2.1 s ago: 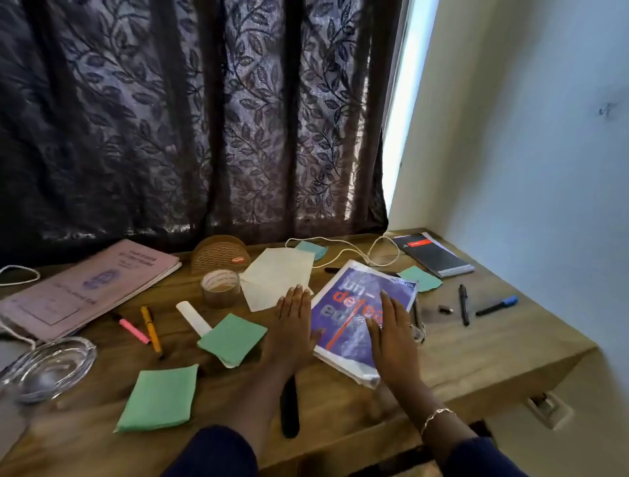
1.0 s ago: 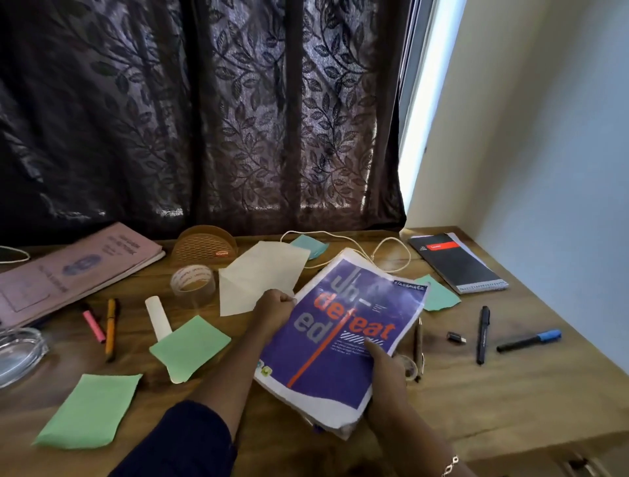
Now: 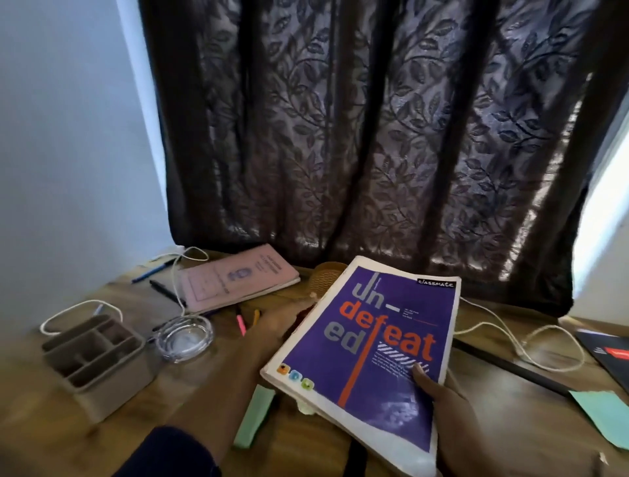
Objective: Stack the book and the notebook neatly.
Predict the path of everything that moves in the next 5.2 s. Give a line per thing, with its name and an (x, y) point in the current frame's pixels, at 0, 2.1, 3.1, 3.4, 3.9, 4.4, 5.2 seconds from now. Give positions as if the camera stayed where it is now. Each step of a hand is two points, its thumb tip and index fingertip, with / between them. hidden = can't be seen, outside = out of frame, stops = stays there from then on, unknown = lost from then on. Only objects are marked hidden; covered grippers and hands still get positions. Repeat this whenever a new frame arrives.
purple Classmate notebook: (371, 349) (273, 257) (464, 275) (496, 337) (490, 333) (451, 405) (440, 424)
pink practical book: (238, 276) (226, 227) (373, 255) (404, 295) (396, 293) (383, 361) (378, 363)
left hand: (321, 295)/(322, 314) (203, 202)/(203, 209) (407, 303)/(385, 277) (449, 349)/(424, 316) (447, 355)/(426, 324) (423, 397)/(404, 388) (468, 381)/(447, 356)
right hand: (404, 366)/(400, 352) (290, 256)/(303, 256) (515, 312)/(515, 288) (544, 366)/(549, 341) (569, 359)/(547, 339) (509, 402)/(507, 397) (520, 409)/(523, 400)

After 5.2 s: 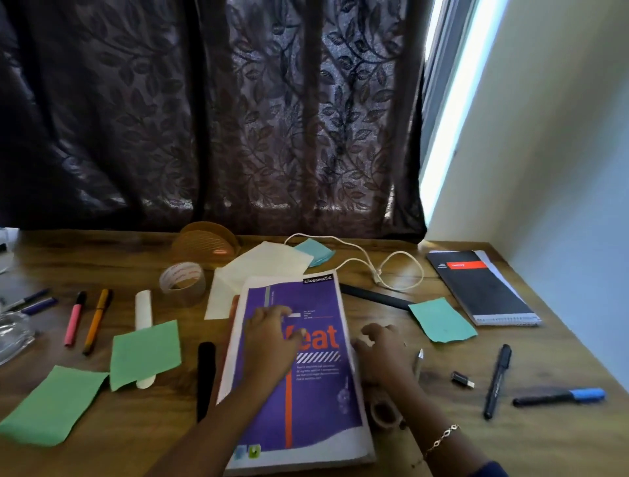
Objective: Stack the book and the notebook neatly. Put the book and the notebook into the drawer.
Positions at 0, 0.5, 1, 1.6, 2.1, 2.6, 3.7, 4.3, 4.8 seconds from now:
purple Classmate notebook: (293, 364) (281, 372) stops
black spiral notepad: (480, 286) (480, 286) (482, 288) (495, 271) (350, 293) (288, 353) (289, 363) stops
wooden desk drawer: hidden hidden hidden hidden hidden hidden outside outside (50, 475)
left hand: (303, 322)/(288, 302) (454, 299)/(452, 304) (482, 287)/(483, 301) (448, 245)/(427, 232) (340, 268)/(347, 251) (268, 325)/(261, 313) (112, 398)/(123, 382) outside outside
right hand: (354, 335)/(362, 326) (515, 315)/(513, 308) (519, 312)/(525, 323) (571, 274)/(560, 261) (381, 205)/(375, 189) (318, 340)/(318, 324) (174, 424)/(179, 407) outside outside

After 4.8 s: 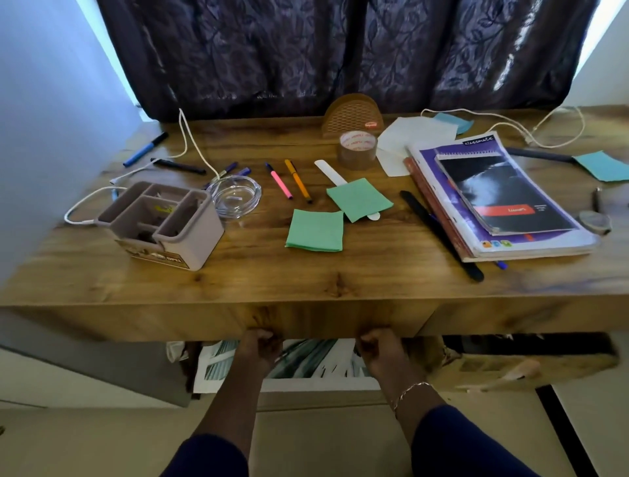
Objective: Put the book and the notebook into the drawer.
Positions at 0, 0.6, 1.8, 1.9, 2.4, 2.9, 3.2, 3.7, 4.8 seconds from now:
pink practical book: (435, 207) (435, 207) (435, 207) (435, 207) (435, 207) (435, 207) (435, 207) (435, 207) (420, 182)
black spiral notepad: (501, 193) (501, 193) (501, 193) (501, 193) (501, 193) (501, 193) (501, 193) (501, 193) (501, 178)
wooden desk drawer: (236, 321) (239, 337) (229, 399) (226, 402) (229, 399) (250, 362) stops
left hand: (271, 339)/(270, 331) (271, 336)/(274, 330) outside outside outside (301, 375)/(308, 375) (388, 269)/(390, 271) (456, 192)/(436, 203) (474, 177)/(443, 187)
right hand: (363, 340)/(374, 332) (305, 344)/(296, 336) outside outside outside (336, 394)/(331, 387) (416, 284)/(412, 285) (532, 208)/(541, 198) (526, 176)/(538, 192)

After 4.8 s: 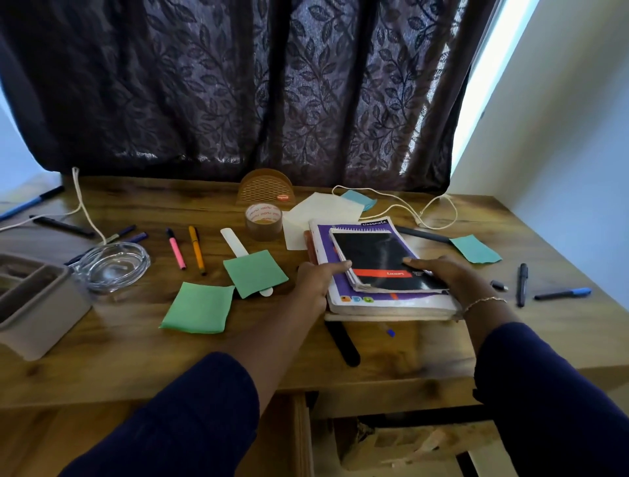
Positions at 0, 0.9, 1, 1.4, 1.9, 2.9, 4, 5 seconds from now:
purple Classmate notebook: (378, 270) (271, 190) (267, 188) (183, 295) outside outside outside outside
pink practical book: (313, 258) (175, 200) (169, 198) (92, 236) outside hidden outside outside
black spiral notepad: (381, 260) (276, 271) (273, 271) (190, 309) outside outside outside outside
wooden desk drawer: (128, 438) (128, 438) (128, 438) (128, 438) (128, 438) (128, 438) (128, 438) outside
left hand: (350, 261)/(329, 266) (233, 293)/(182, 245) (228, 290)/(181, 244) (138, 323)/(100, 262) outside outside outside outside
right hand: (400, 260)/(415, 272) (304, 286)/(317, 255) (297, 287)/(319, 253) (237, 318)/(264, 286) outside outside outside outside

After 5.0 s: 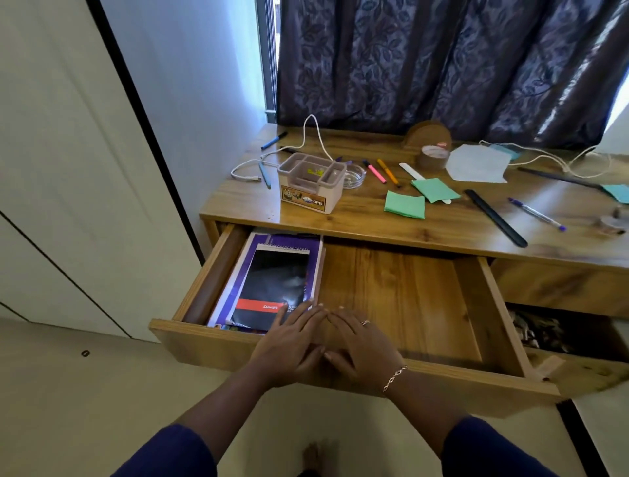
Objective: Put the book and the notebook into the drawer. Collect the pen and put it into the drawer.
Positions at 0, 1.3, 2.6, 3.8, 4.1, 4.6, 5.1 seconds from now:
wooden desk drawer: (359, 320) (348, 264) hidden hidden hidden hidden hidden
pink pen: (375, 172) (375, 172) (375, 172) (340, 153) (319, 147) (331, 140) (298, 144)
orange pen: (388, 172) (388, 172) (382, 164) (343, 139) (325, 135) (337, 132) (305, 136)
clear pen with blue cap: (347, 164) (347, 164) (347, 164) (344, 168) (344, 169) (349, 129) (305, 135)
left hand: (330, 342)/(327, 310) (341, 250)/(342, 235) (395, 187)/(374, 167) (337, 124)/(345, 129) (325, 120)/(330, 122) (342, 124)/(348, 122) (309, 121)/(310, 123)
right hand: (321, 343)/(329, 328) (347, 232)/(349, 216) (388, 165)/(388, 165) (348, 140)/(343, 146) (352, 166)/(347, 161) (346, 110)/(343, 108) (342, 164)/(336, 161)

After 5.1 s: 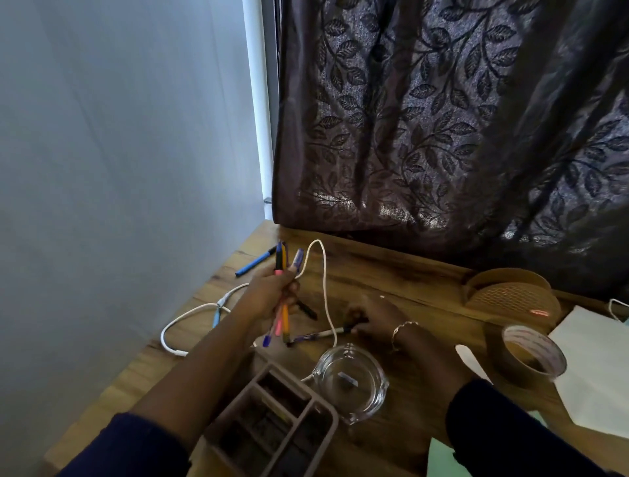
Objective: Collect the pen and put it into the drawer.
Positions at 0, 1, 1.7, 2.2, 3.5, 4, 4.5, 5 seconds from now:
pink pen: (278, 295) (214, 296) (221, 298) (200, 302) (168, 339) (174, 339) (206, 299) (376, 429)
orange pen: (285, 295) (207, 256) (206, 261) (191, 262) (160, 300) (167, 298) (205, 261) (413, 420)
clear pen with blue cap: (283, 298) (217, 298) (217, 303) (198, 307) (160, 358) (165, 361) (197, 326) (397, 398)
slim pen with dark cap: (322, 334) (217, 260) (207, 263) (190, 263) (161, 301) (166, 298) (198, 266) hidden
black marker: (306, 310) (286, 295) (224, 283) (198, 288) (166, 317) (169, 325) (199, 305) (417, 444)
blue marker with black cap: (255, 263) (255, 263) (255, 263) (264, 262) (174, 332) (180, 330) (216, 302) (426, 447)
light blue pen: (217, 316) (217, 316) (217, 316) (217, 316) (229, 358) (212, 361) (239, 283) (448, 435)
left hand: (296, 269)/(298, 273) (232, 266)/(232, 268) (229, 263)/(232, 272) (220, 276)/(213, 278) (184, 312)/(185, 310) (189, 310)/(191, 311) (233, 286)/(242, 280) (432, 460)/(439, 401)
right hand: (353, 329)/(345, 317) (289, 295)/(296, 284) (232, 277)/(235, 278) (256, 267)/(256, 263) (224, 334)/(210, 335) (225, 330)/(219, 334) (240, 282)/(232, 246) (382, 447)/(367, 411)

